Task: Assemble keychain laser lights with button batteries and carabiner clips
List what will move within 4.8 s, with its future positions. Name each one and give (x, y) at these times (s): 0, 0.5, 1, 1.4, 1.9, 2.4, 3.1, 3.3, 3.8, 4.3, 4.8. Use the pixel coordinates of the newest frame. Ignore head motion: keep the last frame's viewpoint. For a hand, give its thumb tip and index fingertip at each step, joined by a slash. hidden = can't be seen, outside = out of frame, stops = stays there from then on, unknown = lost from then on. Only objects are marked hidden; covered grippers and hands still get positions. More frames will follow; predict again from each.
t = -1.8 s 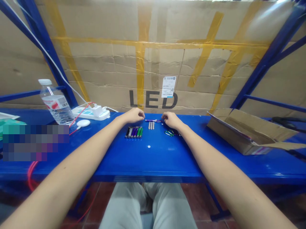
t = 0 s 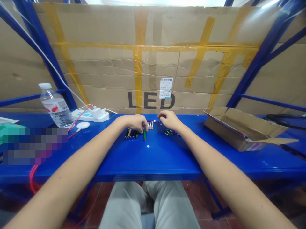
green laser light body: (144, 135) (156, 124) (164, 114) (163, 114) (160, 118) (157, 124) stops
silver button battery: hidden hidden hidden hidden (148, 132) (149, 132) (149, 133) (149, 133) (149, 133) (156, 122) hidden
left hand: (140, 132)/(146, 132) (151, 121)/(153, 121) (149, 127)/(153, 130) (149, 129)/(154, 132) (147, 131)/(147, 131) (146, 132)/(147, 132) (148, 135)/(150, 136) (147, 135)/(149, 134) (147, 135)/(149, 134) (154, 126)/(157, 125) (159, 126)/(160, 127)
right hand: (162, 118)/(157, 119) (154, 123)/(156, 127) (164, 114)/(162, 114) (163, 115)/(161, 115) (160, 121)/(161, 116) (159, 128)/(159, 122) (160, 129)/(160, 123) (160, 130)/(160, 124) (161, 131)/(160, 125) stops

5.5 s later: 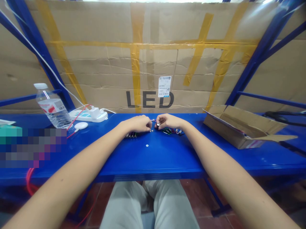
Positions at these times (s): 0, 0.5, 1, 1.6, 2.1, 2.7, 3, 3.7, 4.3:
green laser light body: (156, 124) (156, 124) (157, 124) (158, 123) (158, 122) (159, 120) (159, 118) (157, 124) (153, 119)
silver button battery: (151, 131) (149, 132) (150, 131) (157, 122) hidden hidden hidden hidden hidden
silver button battery: (153, 130) (153, 130) (153, 130) (153, 130) (153, 130) (150, 131) (150, 131) (157, 120) hidden
left hand: (149, 130)/(150, 131) (148, 133)/(149, 133) (148, 130)/(150, 131) (156, 124)/(160, 125) (151, 130)/(155, 132) (148, 132)/(150, 133) (148, 131)/(150, 133) (156, 122)/(158, 123) (153, 114)/(152, 114)
right hand: (160, 130)/(159, 124) (160, 130)/(158, 124) (160, 130)/(158, 124) (159, 129)/(157, 124) (158, 127)/(159, 121) (158, 125)/(158, 119) (158, 122)/(159, 117) (157, 128)/(155, 124) (153, 122)/(152, 120)

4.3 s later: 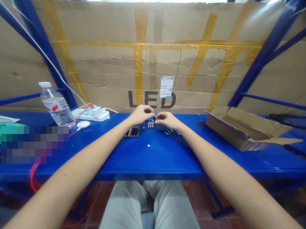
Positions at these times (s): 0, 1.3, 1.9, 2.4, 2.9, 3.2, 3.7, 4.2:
left hand: (154, 114)/(154, 114) (156, 115)/(156, 115) (155, 112)/(154, 118) (155, 114)/(155, 116) (157, 117)/(157, 118) (156, 116)/(158, 117) (158, 116)/(160, 115) (157, 119)/(156, 121)
right hand: (155, 123)/(154, 120) (158, 112)/(158, 112) (157, 114)/(159, 113) (158, 116)/(160, 120) (157, 118)/(162, 122) (157, 118)/(162, 122) (159, 118)/(163, 120) (157, 120)/(162, 123)

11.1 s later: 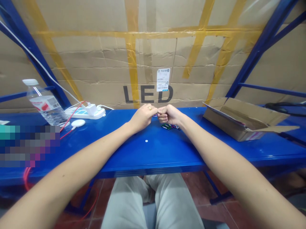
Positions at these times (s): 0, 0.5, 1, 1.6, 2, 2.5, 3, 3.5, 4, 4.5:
green laser light body: (156, 113) (154, 110) (150, 109) (150, 110) (148, 110) (148, 110) (148, 109) (150, 111) (152, 111) (153, 110)
green carabiner clip: (166, 127) (166, 127) (164, 126) (157, 114) (156, 112) (155, 112) (155, 108) hidden hidden hidden
left hand: (153, 113)/(155, 117) (154, 112)/(155, 111) (152, 111)/(154, 109) (154, 112)/(155, 111) (154, 111)/(154, 112) (153, 111)/(151, 113) (150, 110)/(150, 106) (153, 111)/(154, 110) (154, 111)/(157, 109) (154, 110)/(157, 110)
right hand: (158, 114)/(163, 112) (158, 105)/(160, 114) (165, 128)/(165, 128) (157, 113)/(159, 112) (155, 111)/(158, 112) (154, 108)/(157, 109) (154, 107)/(158, 108) (157, 112)/(157, 109) (158, 113)/(156, 110) (157, 112)/(155, 108)

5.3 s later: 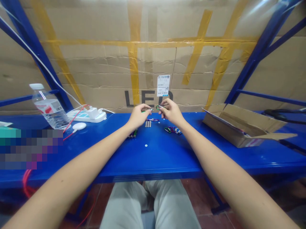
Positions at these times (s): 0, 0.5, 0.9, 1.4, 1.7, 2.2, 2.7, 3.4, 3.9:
green laser light body: (145, 111) (145, 110) (146, 111) (147, 112) (145, 111) (147, 109) (150, 113) (150, 116) (150, 118)
green carabiner clip: (159, 107) (158, 111) (156, 111) (157, 112) (157, 111) (155, 112) (157, 117) (160, 124) (161, 125)
left hand: (150, 110)/(152, 109) (151, 109)/(152, 109) (153, 110)/(154, 112) (152, 112)/(154, 113) (152, 110)/(153, 111) (151, 107)/(150, 109) (154, 108)/(154, 111) (141, 96)/(153, 106) (135, 97)/(152, 106)
right hand: (159, 108)/(162, 106) (161, 110)/(159, 112) (160, 113)/(156, 113) (160, 113)/(156, 113) (160, 110)/(157, 111) (155, 113)/(156, 114) (150, 116)/(152, 119) (151, 119)/(153, 122) (151, 121)/(157, 124)

